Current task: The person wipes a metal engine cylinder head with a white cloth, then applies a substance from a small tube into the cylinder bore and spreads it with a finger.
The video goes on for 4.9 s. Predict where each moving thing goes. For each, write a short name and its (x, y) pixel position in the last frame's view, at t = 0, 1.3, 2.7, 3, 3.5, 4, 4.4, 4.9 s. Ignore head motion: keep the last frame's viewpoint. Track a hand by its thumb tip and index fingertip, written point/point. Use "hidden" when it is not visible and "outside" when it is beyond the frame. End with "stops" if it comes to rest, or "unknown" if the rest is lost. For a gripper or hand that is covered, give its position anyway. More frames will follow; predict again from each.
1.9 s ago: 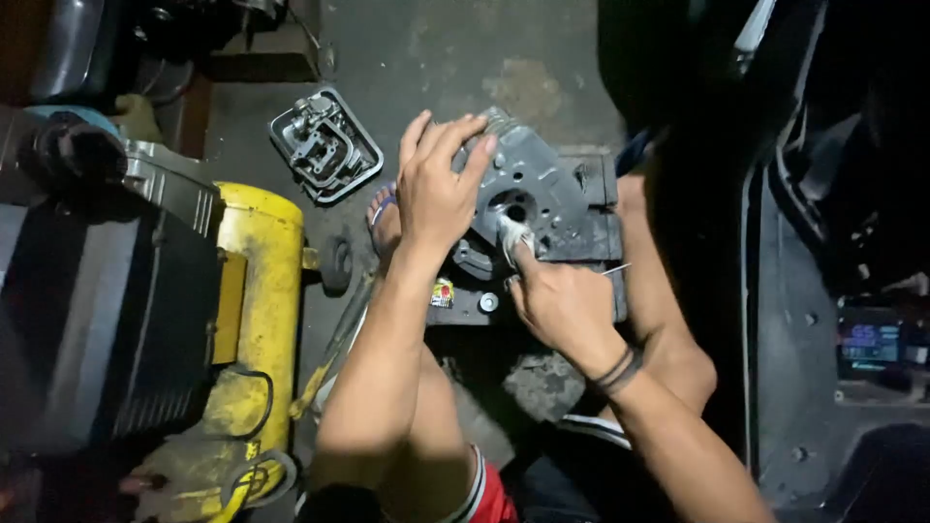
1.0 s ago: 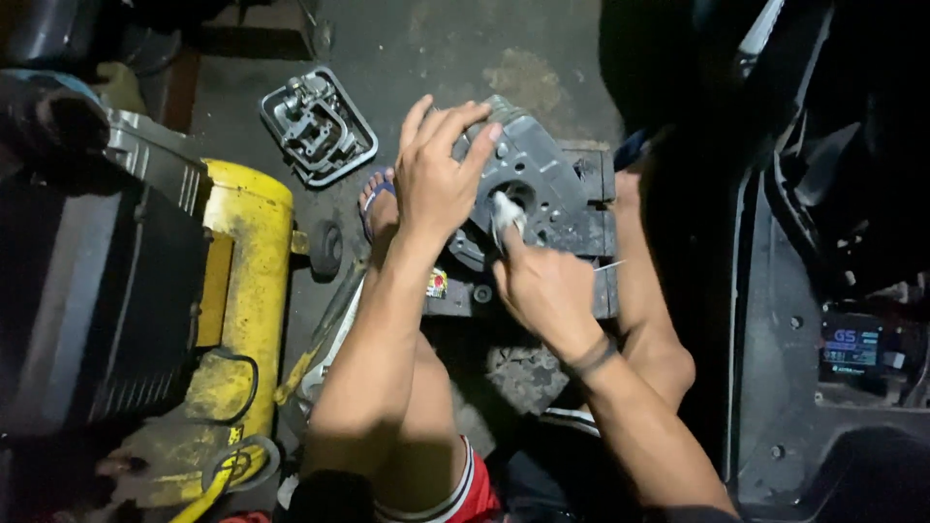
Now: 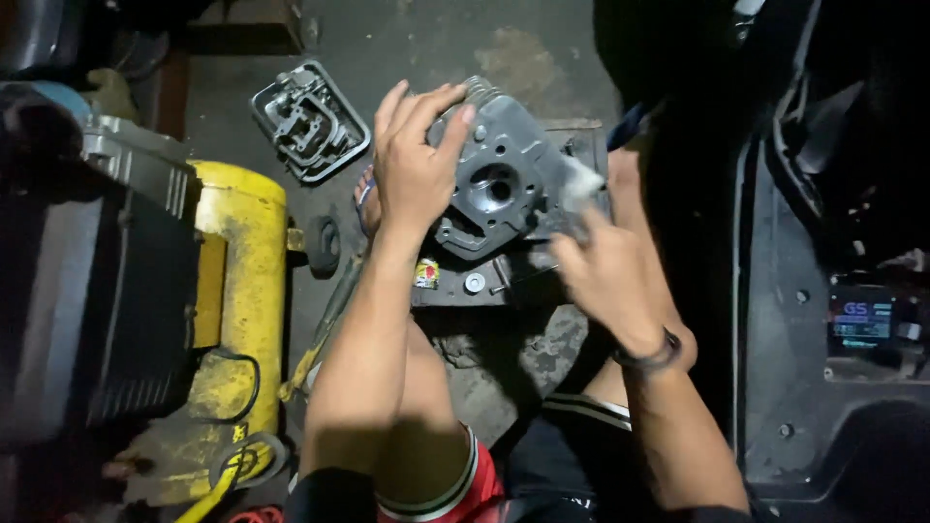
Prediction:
white cloth: (577, 185) (501, 226) (476, 212) (475, 206) (479, 201) (476, 179) (478, 184) (498, 169)
right hand: (568, 240)/(571, 194) (505, 264)/(506, 238) (505, 239)/(484, 215) (508, 237)/(485, 210) (503, 230)/(493, 204) (492, 218)/(490, 194) (485, 227)/(493, 208) (504, 217)/(510, 203)

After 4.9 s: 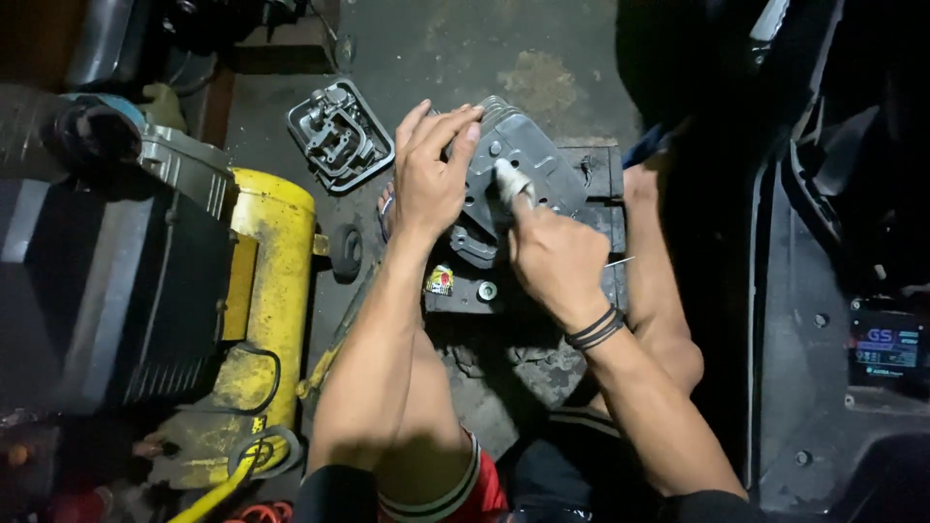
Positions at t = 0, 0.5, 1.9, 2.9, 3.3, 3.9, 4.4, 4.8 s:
white cloth: (513, 183) (507, 184) (528, 230) (501, 220) (504, 216) (503, 197) stops
right hand: (518, 229)/(524, 215) (520, 227)/(527, 221) (516, 273)/(531, 252) (502, 275)/(509, 255) (506, 269)/(514, 241) (511, 246)/(509, 208) (525, 232)/(505, 197) (503, 240)/(503, 211)

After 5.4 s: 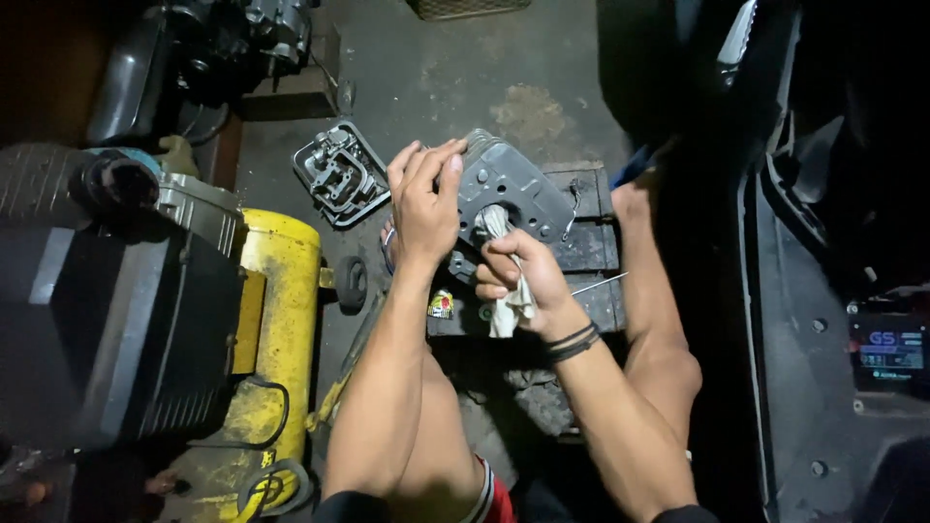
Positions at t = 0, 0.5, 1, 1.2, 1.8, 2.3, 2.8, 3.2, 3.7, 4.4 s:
white cloth: (509, 283) (514, 286) (513, 286) (509, 286) (506, 279) (530, 270) (513, 279) (509, 221) (499, 219) (496, 221)
right hand: (496, 237)/(519, 269) (507, 235)/(529, 266) (510, 236)/(531, 270) (506, 233)/(528, 267) (495, 248)/(519, 274) (519, 295)/(540, 314) (513, 316)/(508, 305) (532, 263)/(513, 226) (524, 244)/(506, 223) (501, 258)/(499, 233)

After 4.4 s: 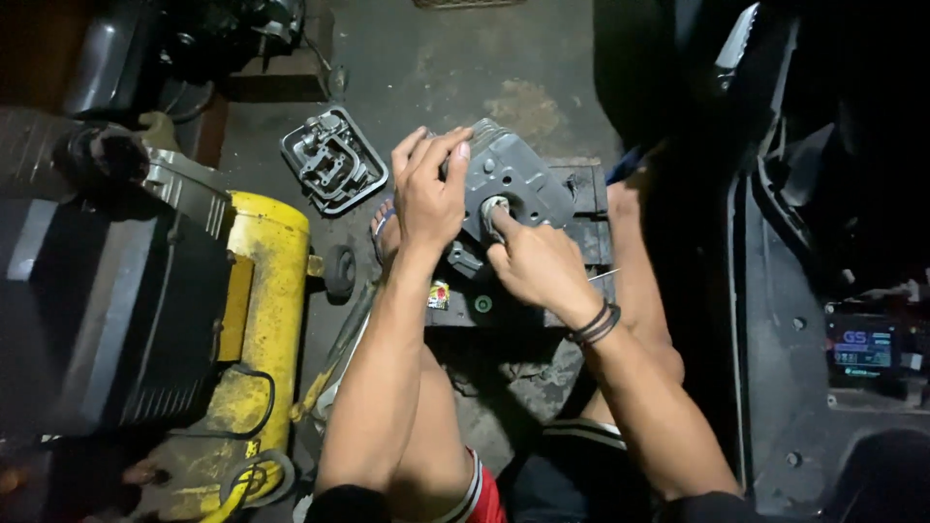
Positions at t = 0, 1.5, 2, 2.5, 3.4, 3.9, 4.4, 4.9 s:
metal engine cylinder head: (501, 189) (501, 190) (500, 192) (503, 190) (509, 188) (473, 195) (478, 186) (489, 155)
white cloth: (494, 214) (513, 277) (518, 282) (522, 280) (520, 268) (629, 129) (542, 95) (564, 92)
left hand: (468, 147)/(471, 134) (466, 146)/(471, 134) (452, 147)/(471, 137) (470, 148)/(469, 134) (471, 148)/(474, 134) (425, 160)/(409, 131) (466, 226)/(407, 160) (481, 193)/(416, 138)
right hand: (499, 251)/(497, 226) (514, 223)/(530, 260) (521, 227)/(539, 262) (539, 220)/(548, 270) (544, 211)/(542, 250) (579, 164)/(600, 134) (513, 116)/(521, 111) (541, 92)/(544, 105)

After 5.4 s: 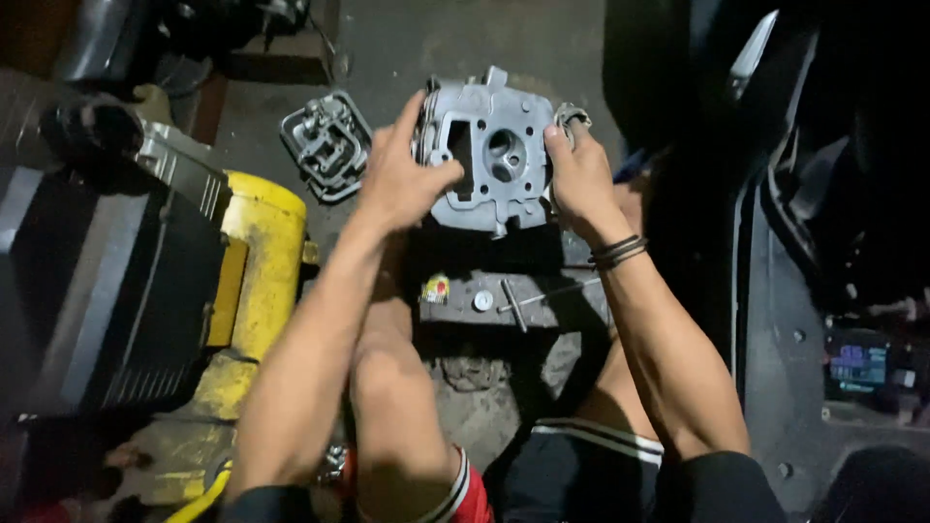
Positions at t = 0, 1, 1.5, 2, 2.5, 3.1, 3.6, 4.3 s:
metal engine cylinder head: (487, 154) (499, 179) (493, 188) stops
white cloth: (570, 122) (607, 227) (591, 246) (589, 256) (562, 271) (565, 293) (543, 287) (539, 280)
small yellow tube: (434, 291) (434, 291) (434, 291) (431, 287) (453, 300) (521, 287) (511, 281) (516, 293)
left hand: (461, 173)/(424, 97) (502, 154)/(471, 109) (444, 272)/(413, 246) (438, 297)/(419, 278) (454, 311)/(456, 283) (525, 300)/(528, 274) (511, 292)/(517, 268) (515, 304)/(519, 280)
right hand: (546, 128)/(562, 124) (583, 248)/(602, 215) (593, 260)/(581, 247) (577, 276)/(591, 237) (559, 286)/(564, 271) (550, 307)/(567, 276) (556, 290)/(573, 261) (522, 304)/(529, 282)

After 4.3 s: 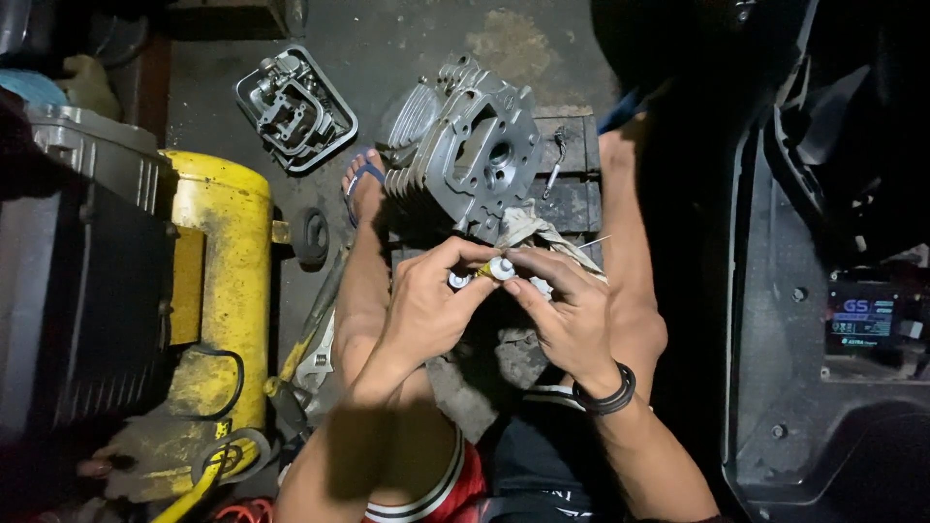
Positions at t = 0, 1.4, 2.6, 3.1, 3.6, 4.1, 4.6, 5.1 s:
small yellow tube: (494, 269) (475, 265) (441, 187) (464, 114) stops
left hand: (493, 281)/(496, 254) (476, 279)/(473, 254) (452, 191)/(436, 166) (473, 123)/(460, 102) (465, 125)/(454, 103) stops
right hand: (501, 281)/(508, 256) (539, 245)/(544, 202) (546, 213)/(519, 168) (548, 206)/(510, 177) (548, 206)/(513, 164) (548, 211)/(508, 184) (548, 216)/(505, 182) (537, 227)/(500, 187)

